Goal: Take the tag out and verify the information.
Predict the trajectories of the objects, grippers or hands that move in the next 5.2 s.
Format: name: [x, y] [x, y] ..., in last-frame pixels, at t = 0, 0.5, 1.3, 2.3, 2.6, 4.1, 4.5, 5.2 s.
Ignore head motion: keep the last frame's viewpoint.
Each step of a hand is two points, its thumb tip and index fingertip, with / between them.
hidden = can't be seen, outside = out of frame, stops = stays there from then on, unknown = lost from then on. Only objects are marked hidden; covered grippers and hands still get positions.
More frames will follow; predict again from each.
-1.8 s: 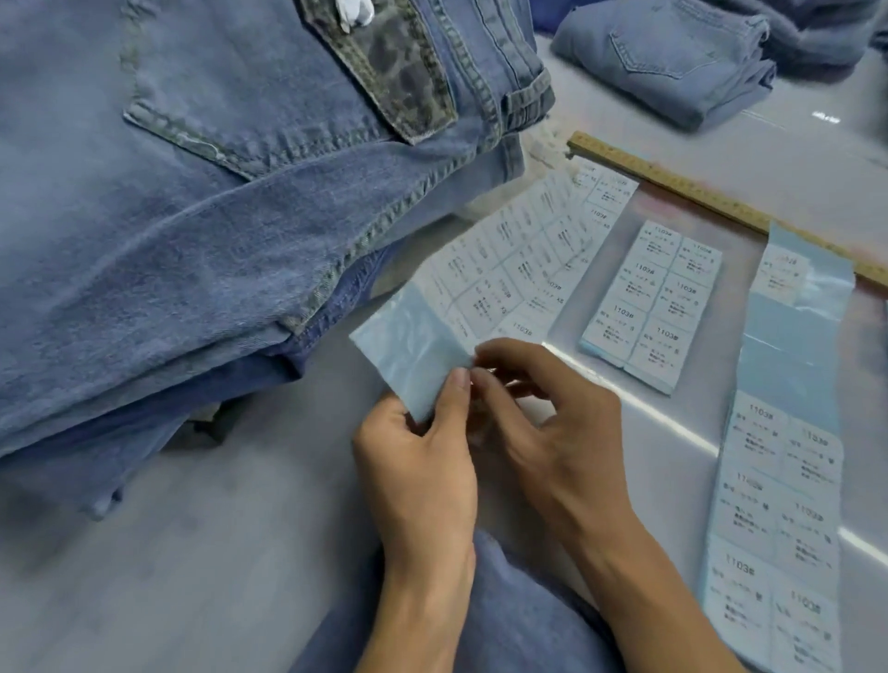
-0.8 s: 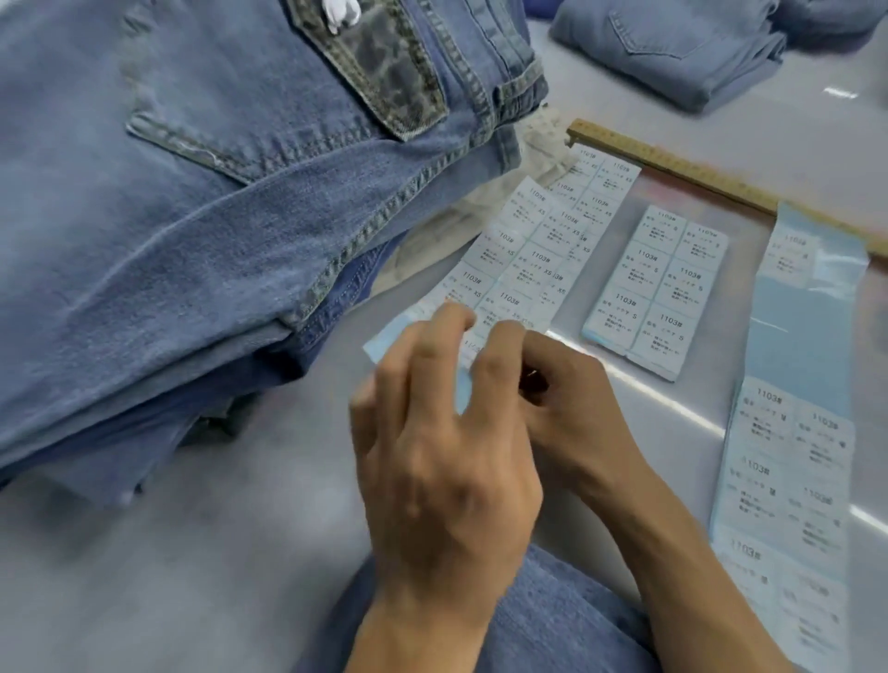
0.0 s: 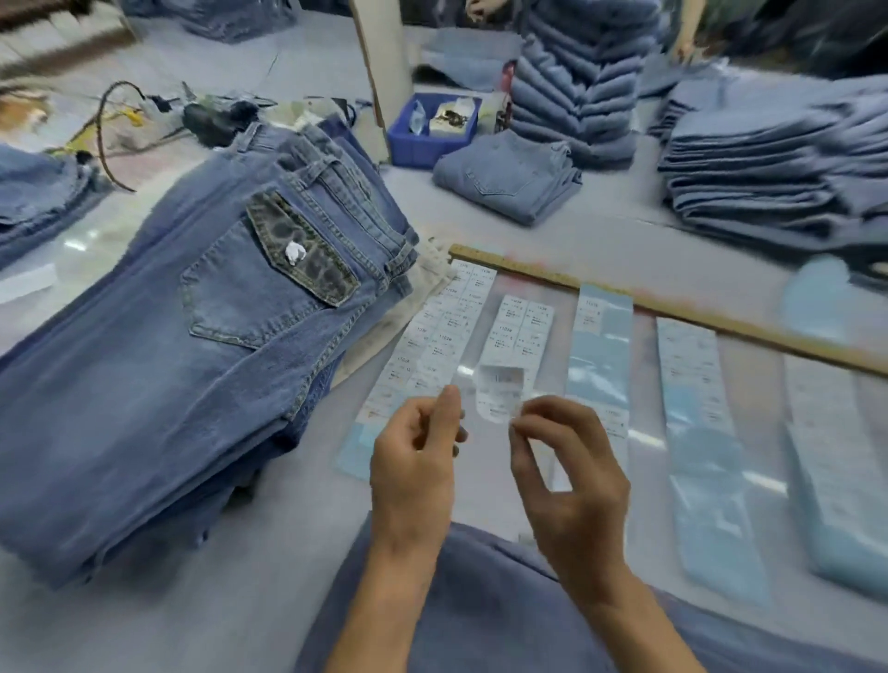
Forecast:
small white size sticker: [499, 393] outside outside outside outside outside outside outside
left hand: [456, 391]/[464, 417] [877, 533]/outside outside outside outside outside outside outside
right hand: [520, 427]/[519, 424] outside outside outside outside outside outside outside

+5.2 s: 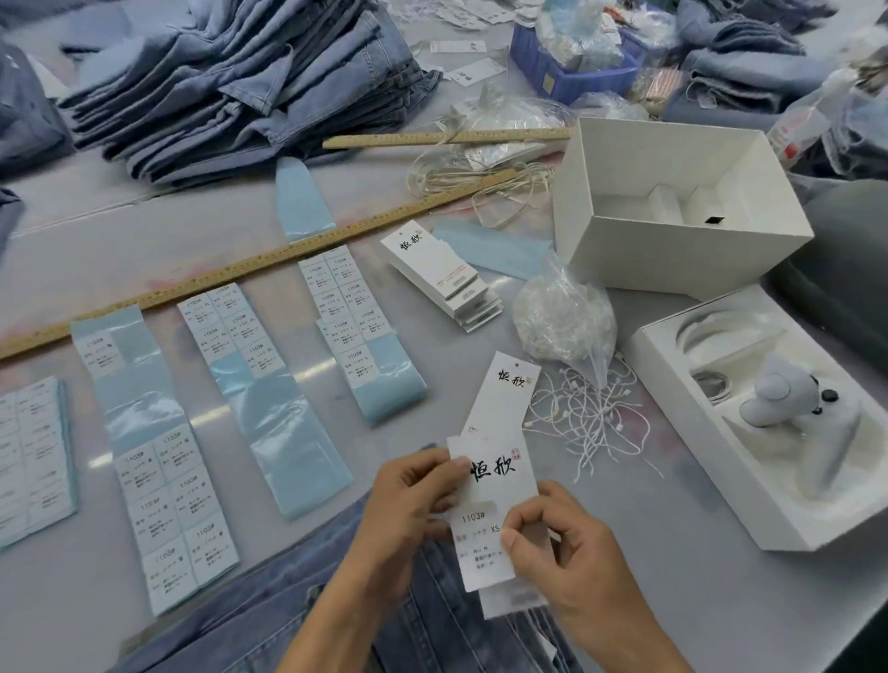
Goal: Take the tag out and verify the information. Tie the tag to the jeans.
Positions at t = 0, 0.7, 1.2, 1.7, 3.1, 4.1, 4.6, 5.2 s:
small white size sticker: [481, 544] [473, 522] [421, 547] [421, 584] [411, 589] hidden hidden hidden
white brand hang tag: [497, 513] [466, 509] [420, 549] [421, 581] [415, 597] [392, 631] outside outside
white tag string: hidden hidden hidden [591, 438] [397, 503] [374, 542] [410, 557] [410, 666]
left hand: [472, 458]/[481, 479] [481, 492]/[459, 457] [400, 479]/[407, 480] [399, 509]/[415, 503] [359, 540]/[402, 493] [357, 566]/[374, 549] [353, 600]/[386, 588] outside
right hand: [500, 537]/[508, 545] [488, 527]/[511, 508] [562, 498]/[546, 489] [582, 479]/[582, 478] [402, 510]/[392, 507] [372, 558]/[372, 561] [386, 604]/[388, 609] outside

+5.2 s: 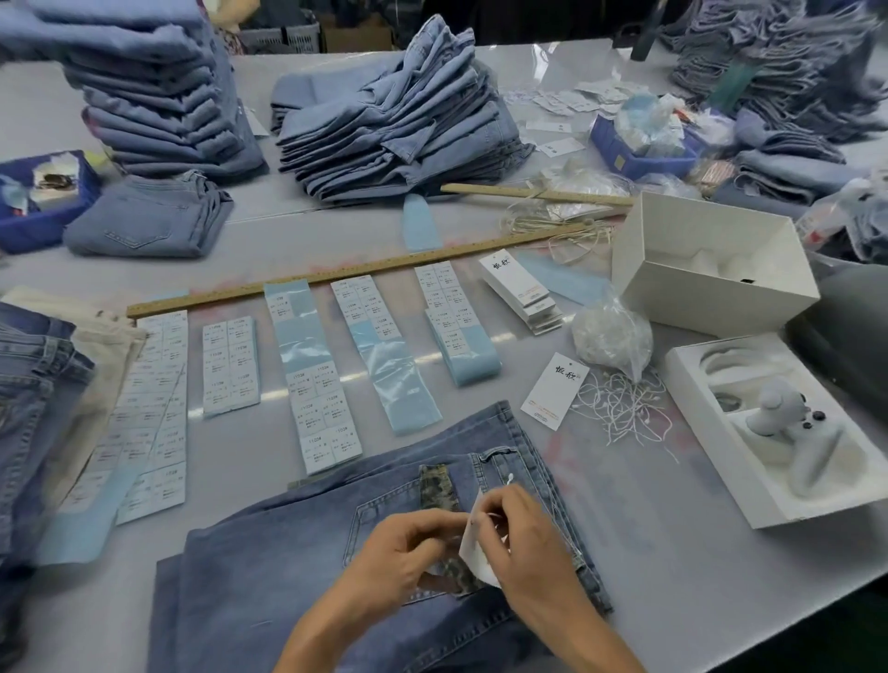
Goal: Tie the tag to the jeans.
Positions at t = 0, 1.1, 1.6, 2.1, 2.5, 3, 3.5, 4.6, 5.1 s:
white brand hang tag: [479, 544] [584, 474] [599, 438] [601, 518] [569, 493] [578, 504] [578, 504] [564, 482] [516, 455]
white tag string: [502, 486] [549, 435] [654, 399] [503, 456] [490, 462] [501, 468] [505, 477] [471, 440] [467, 429]
left hand: [443, 544]/[488, 526] [545, 458]/[554, 450] [510, 460]/[490, 460] [503, 452]/[502, 453] [484, 461]/[497, 456] [499, 466]/[499, 457] [505, 475]/[504, 472] [442, 424]/[435, 425] [438, 407]/[433, 408]
right hand: [475, 513]/[476, 523] [543, 451]/[539, 441] [655, 393]/[645, 386] [495, 479]/[490, 488] [487, 473]/[488, 492] [496, 480]/[490, 493] [500, 492]/[490, 486] [485, 502]/[494, 452] [520, 483]/[519, 472]

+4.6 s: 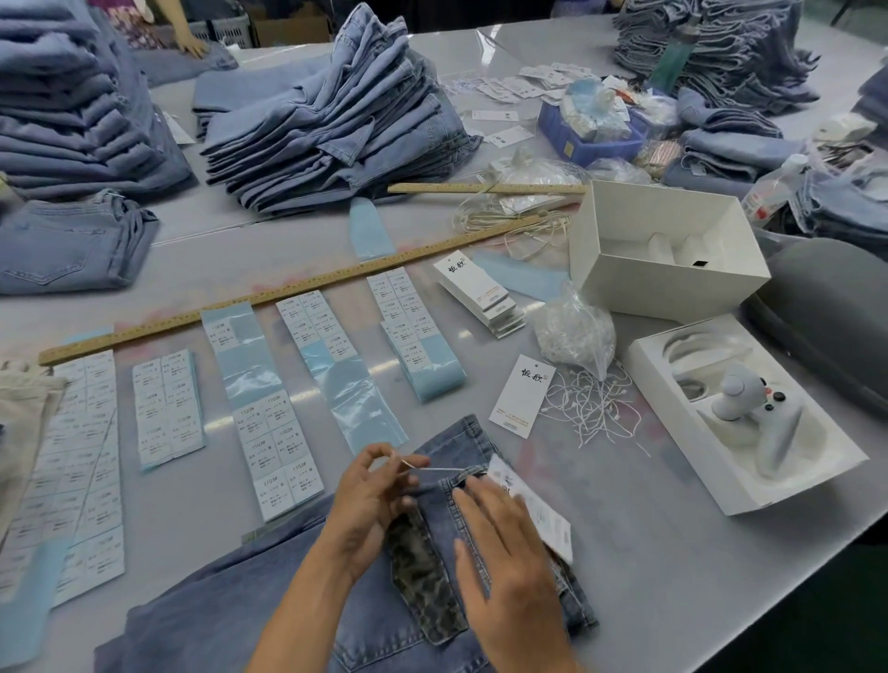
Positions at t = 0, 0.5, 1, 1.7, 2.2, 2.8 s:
white brand hang tag: [534, 509] [485, 477] [465, 543] [485, 553] [465, 572] [476, 571]
white tag string: [436, 469] [429, 461] [440, 474] [457, 481] [449, 491] [451, 489]
left hand: [402, 456]/[396, 456] [396, 440]/[391, 441] [430, 466]/[437, 470] [455, 464]/[464, 462] [444, 485]/[448, 489] [450, 508]/[452, 509]
right hand: [454, 540]/[459, 485] [492, 507]/[489, 496] [447, 494]/[447, 478] [472, 495]/[461, 481] [448, 518]/[443, 501] [462, 513]/[458, 507]

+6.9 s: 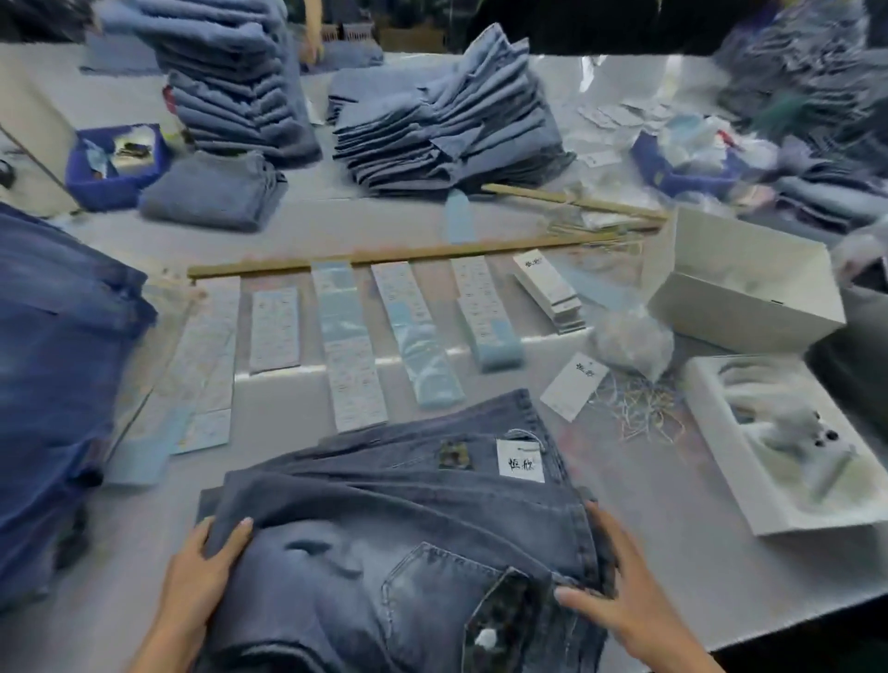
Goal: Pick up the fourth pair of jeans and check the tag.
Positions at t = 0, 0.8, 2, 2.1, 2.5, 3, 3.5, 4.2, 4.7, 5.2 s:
blue jeans with camouflage pocket flap: [402, 569] [396, 571] [372, 528] [373, 530] [377, 542] [383, 520] [359, 506] [381, 532] [383, 524] [384, 516]
left hand: [255, 519]/[239, 530] [227, 512]/[219, 536] [222, 540]/[191, 536] [221, 541]/[188, 540] [223, 530]/[191, 532] [480, 465]/[467, 429] [344, 432]/[332, 404] [449, 476]/[449, 463] unknown
right hand: [549, 598]/[564, 513] [566, 524]/[569, 508] [510, 438]/[528, 418] [521, 442]/[543, 419] [554, 540]/[570, 508] [552, 408]/[548, 392] [564, 512]/[575, 478] [520, 454]/[539, 438] [508, 442]/[528, 412] [564, 463]/[601, 496]

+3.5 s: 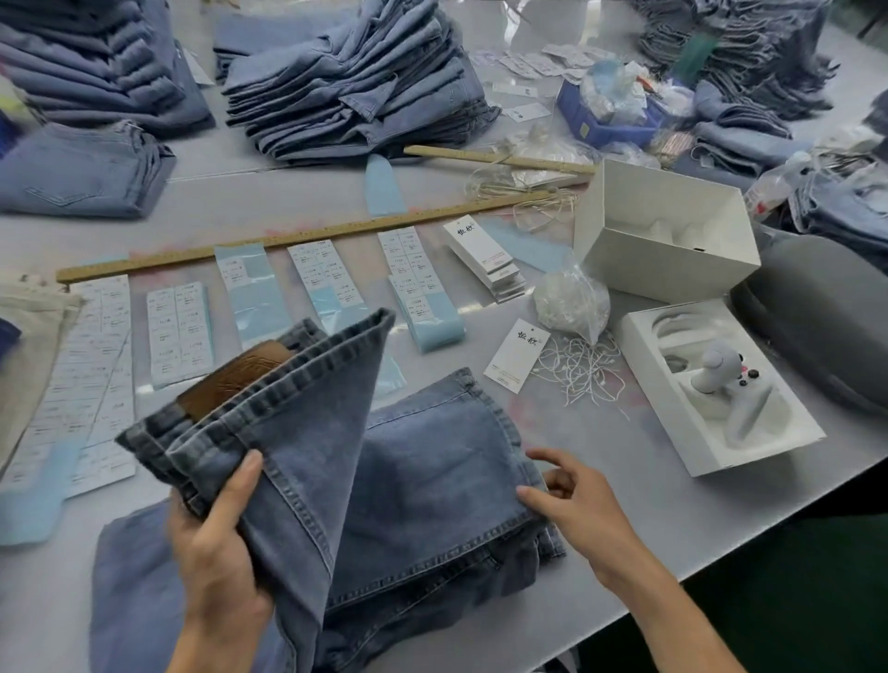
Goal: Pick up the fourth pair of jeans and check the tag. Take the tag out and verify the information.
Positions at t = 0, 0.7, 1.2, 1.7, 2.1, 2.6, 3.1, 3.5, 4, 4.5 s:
blue jeans with camouflage pocket flap: [284, 534] [317, 555] [318, 547] [318, 538] [321, 537] [322, 533] [318, 544] stops
left hand: [256, 454]/[239, 422] [388, 480]/[389, 462] unknown
right hand: [515, 493]/[523, 456] [462, 444]/[483, 420] [451, 429]/[470, 392] [511, 441]/[550, 468] [490, 462]/[490, 422] [495, 456]/[477, 434] [510, 487]/[501, 450] [477, 509]/[473, 491] [486, 473]/[493, 491] [470, 476]/[468, 461]

